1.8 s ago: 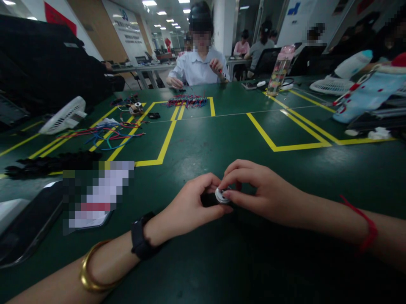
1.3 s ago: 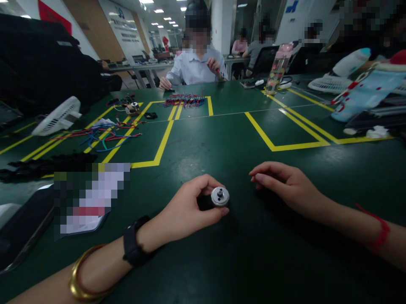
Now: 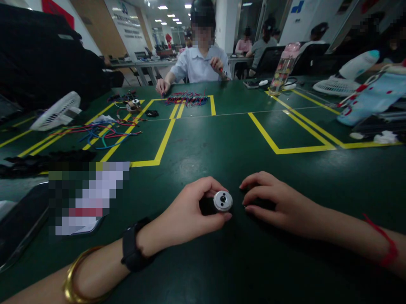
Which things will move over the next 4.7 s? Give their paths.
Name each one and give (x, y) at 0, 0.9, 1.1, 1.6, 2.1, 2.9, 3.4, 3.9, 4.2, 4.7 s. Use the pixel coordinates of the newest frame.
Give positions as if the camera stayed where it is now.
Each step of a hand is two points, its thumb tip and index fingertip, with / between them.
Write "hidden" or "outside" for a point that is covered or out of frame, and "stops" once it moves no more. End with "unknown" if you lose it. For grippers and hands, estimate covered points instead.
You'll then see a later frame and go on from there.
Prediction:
tiny dark metal gear: (245, 208) (246, 207) (240, 194) (223, 197) (223, 197) (240, 187) (249, 207) (249, 207) (236, 194) (223, 197)
right hand: (251, 210)/(246, 208) (252, 212)/(247, 207) (245, 198)/(243, 196) (245, 194)/(240, 188) (262, 175)/(259, 178) (243, 191)/(239, 189) (264, 176)/(259, 177) (257, 209)/(248, 202) (242, 198)/(237, 194) (236, 206)/(224, 196)

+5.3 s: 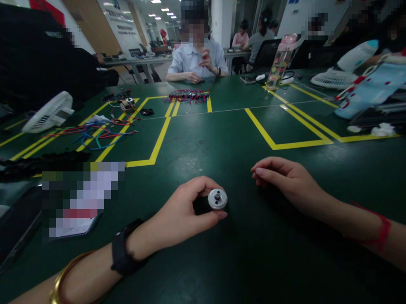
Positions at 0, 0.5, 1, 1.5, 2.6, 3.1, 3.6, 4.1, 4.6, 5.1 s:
tiny dark metal gear: (218, 196) (218, 196) (228, 182) (246, 203) (240, 190) (219, 195) (219, 195) (219, 195) (233, 189) (244, 203)
right hand: (255, 170)/(252, 171) (247, 194)/(242, 195) (233, 187)/(230, 185) (253, 190)/(248, 181) (244, 195)/(241, 192) (234, 195)/(226, 187) (254, 174)/(251, 175) (242, 196)/(237, 195) (237, 194)/(234, 191) (252, 191)/(247, 183)

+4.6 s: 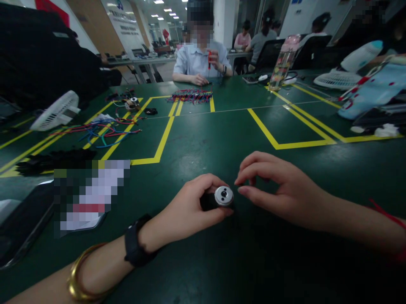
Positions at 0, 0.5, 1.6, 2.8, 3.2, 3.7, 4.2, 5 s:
tiny dark metal gear: (238, 187) (247, 201) (223, 193) (223, 194) (223, 192) (247, 201) (247, 201) (223, 192)
right hand: (241, 192)/(238, 189) (255, 189)/(250, 181) (228, 197)/(222, 196) (251, 193)/(247, 193) (230, 194)/(224, 193) (252, 204)/(247, 202) (261, 172)/(258, 173) (230, 195)/(223, 195)

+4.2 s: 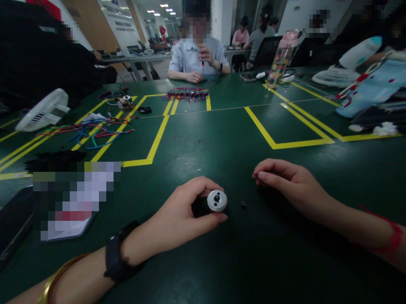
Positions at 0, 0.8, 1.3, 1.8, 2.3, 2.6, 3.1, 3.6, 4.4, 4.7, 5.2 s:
tiny dark metal gear: (243, 204) (217, 196) (218, 197) (217, 196) (217, 196) (217, 196) (239, 196) (245, 205) (242, 203) (217, 197) (218, 196)
left hand: (224, 217)/(223, 196) (224, 215)/(220, 199) (224, 214)/(221, 199) (224, 216)/(223, 197) (224, 217)/(224, 196) (224, 214)/(223, 198) (225, 215)/(223, 197) (224, 216)/(224, 198) (228, 216)/(218, 196) stops
right hand: (257, 173)/(255, 174) (224, 199)/(217, 198) (223, 205)/(215, 202) (256, 176)/(254, 157) (252, 189)/(244, 168) (239, 198)/(230, 189) (244, 199)/(240, 197) (256, 188)/(250, 182) (247, 206)/(241, 204) (223, 198)/(217, 195) (247, 183)/(243, 179)

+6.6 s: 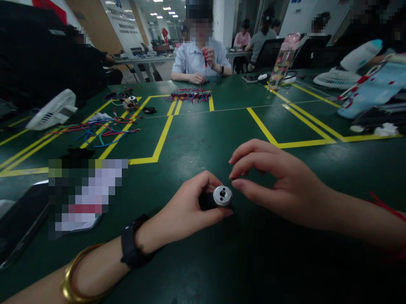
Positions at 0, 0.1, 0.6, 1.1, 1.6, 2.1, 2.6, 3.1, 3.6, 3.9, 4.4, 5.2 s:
tiny dark metal gear: (232, 181) (242, 188) (248, 200) (248, 200) (230, 188) (222, 192) (222, 192) (222, 192) (222, 190) (245, 201) (248, 200) (236, 187)
right hand: (236, 187)/(233, 185) (247, 191)/(244, 190) (259, 182)/(254, 178) (256, 196)/(249, 192) (239, 192)/(233, 189) (248, 185)/(241, 177) (256, 186)/(250, 182) (254, 202)/(244, 198) (228, 192)/(224, 192) (255, 204)/(246, 200) (262, 174)/(257, 171) (242, 190)/(236, 188)

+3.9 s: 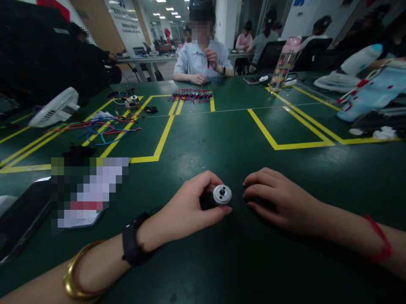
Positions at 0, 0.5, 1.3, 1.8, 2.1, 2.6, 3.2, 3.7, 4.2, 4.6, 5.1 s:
tiny dark metal gear: (246, 200) (249, 200) (237, 186) (223, 189) (224, 190) (224, 190) (223, 189) (244, 200) (246, 199) (246, 199) (228, 188)
right hand: (255, 203)/(246, 200) (262, 174)/(257, 171) (243, 190)/(237, 188) (233, 195)/(223, 191) (253, 172)/(251, 176) (259, 170)/(254, 174) (228, 195)/(222, 189) (251, 203)/(244, 201) (259, 182)/(253, 179) (257, 190)/(252, 188) (234, 191)/(229, 189)

